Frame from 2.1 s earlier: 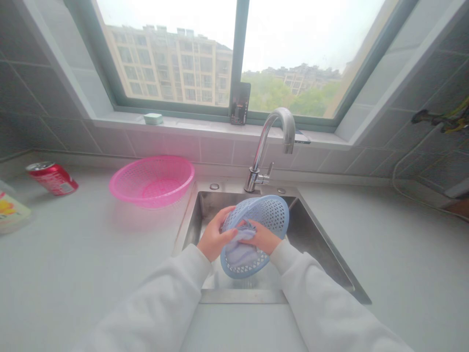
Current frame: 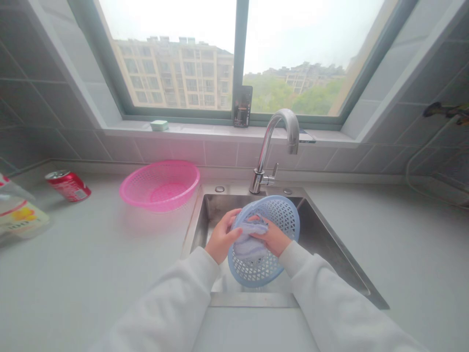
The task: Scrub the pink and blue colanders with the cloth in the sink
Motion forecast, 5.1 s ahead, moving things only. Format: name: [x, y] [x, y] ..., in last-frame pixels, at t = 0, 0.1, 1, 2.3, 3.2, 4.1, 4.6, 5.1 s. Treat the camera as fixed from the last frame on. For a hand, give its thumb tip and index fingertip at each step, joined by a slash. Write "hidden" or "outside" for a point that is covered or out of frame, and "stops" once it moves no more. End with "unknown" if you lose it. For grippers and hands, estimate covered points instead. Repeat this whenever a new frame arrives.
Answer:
blue plastic colander: [263, 241] [263, 240] [267, 238] [253, 225] [256, 238] [261, 245] [260, 240] [230, 210]
pale lavender cloth: [249, 239] [249, 241] hidden [260, 233] [253, 249] [249, 262] [248, 261] [271, 215]
left hand: [244, 229]/[243, 212] [244, 228]/[242, 211] [240, 227]/[241, 209] [250, 241]/[240, 207] [250, 240]/[248, 215] [249, 236]/[246, 213] [244, 231]/[241, 209] [202, 208]/[203, 195]

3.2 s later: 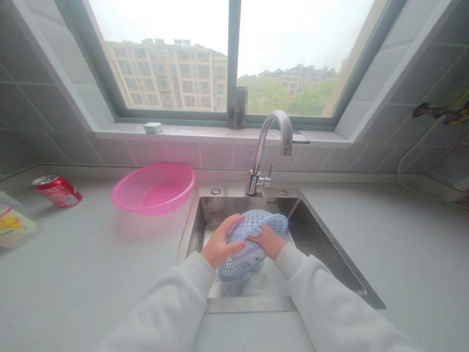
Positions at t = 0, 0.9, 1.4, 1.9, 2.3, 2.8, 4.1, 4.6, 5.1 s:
blue plastic colander: [251, 241] [257, 248] [255, 243] [224, 212] [222, 209] [227, 215] [169, 192] stops
pink plastic colander: [154, 190] [154, 190] [154, 190] [154, 190] [154, 190] [154, 190] [147, 152] [187, 169] [239, 219]
pale lavender cloth: [249, 251] [245, 265] [244, 264] [267, 216] [278, 210] [275, 214] hidden [259, 209] [294, 222]
left hand: [246, 243]/[244, 217] [244, 239]/[242, 216] [239, 234]/[236, 212] [196, 212]/[198, 198] [188, 209]/[198, 198] [184, 204]/[181, 202] [134, 204]/[136, 210] [160, 205]/[159, 203] [210, 212]/[203, 224]
right hand: [241, 234]/[242, 227] [237, 256]/[238, 243] [237, 260]/[237, 248] [268, 210]/[272, 206] [279, 201]/[274, 205] [273, 206]/[273, 217] unknown

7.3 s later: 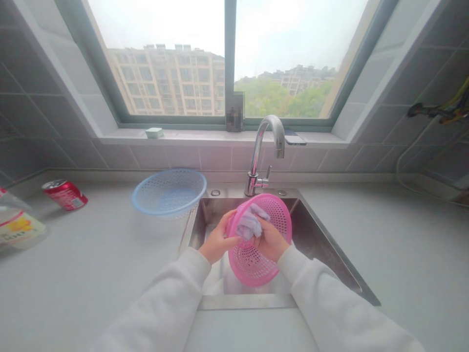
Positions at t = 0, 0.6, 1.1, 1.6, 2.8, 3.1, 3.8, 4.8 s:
pink plastic colander: [259, 240] [256, 239] [253, 233] [252, 232] [259, 232] [258, 235] stops
pale lavender cloth: [251, 222] [248, 234] [249, 234] [249, 237] [256, 232] [256, 232] [256, 231] [249, 241]
left hand: [242, 238]/[238, 212] [240, 241]/[237, 212] [238, 244]/[238, 213] [239, 244]/[239, 212] [241, 250]/[244, 216] [240, 250]/[245, 216] stops
right hand: [251, 214]/[250, 213] [241, 221]/[240, 220] [239, 226]/[240, 218] [237, 230]/[239, 220] [251, 240]/[252, 223] unknown

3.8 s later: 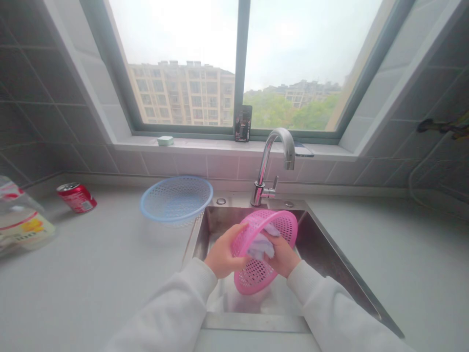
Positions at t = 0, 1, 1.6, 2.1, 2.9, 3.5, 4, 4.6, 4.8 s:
pale lavender cloth: [262, 243] [255, 254] [255, 253] [254, 257] [253, 263] [257, 252] [260, 248] [262, 243] [254, 256]
right hand: [255, 231]/[254, 230] [245, 249]/[245, 239] [246, 249]/[244, 237] unknown

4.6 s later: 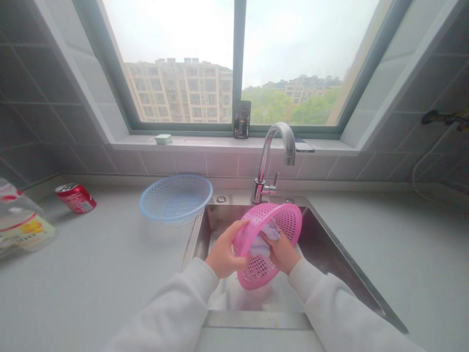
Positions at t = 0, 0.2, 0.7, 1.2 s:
pink plastic colander: [267, 243] [265, 246] [270, 246] [271, 254]
pale lavender cloth: [263, 241] [255, 253] [262, 243] [262, 234]
right hand: [255, 232]/[253, 222] [245, 250]/[243, 239] [257, 231]/[254, 231] [259, 227]/[259, 216]

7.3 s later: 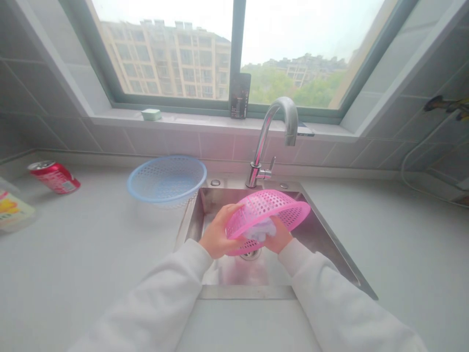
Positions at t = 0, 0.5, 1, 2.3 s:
pale lavender cloth: [259, 231] [255, 232] [245, 237] [244, 240]
left hand: [248, 239]/[245, 206] [243, 234]/[241, 203] stops
right hand: [248, 235]/[247, 227] [245, 231]/[245, 220] [238, 228]/[237, 219] [237, 230]/[235, 220]

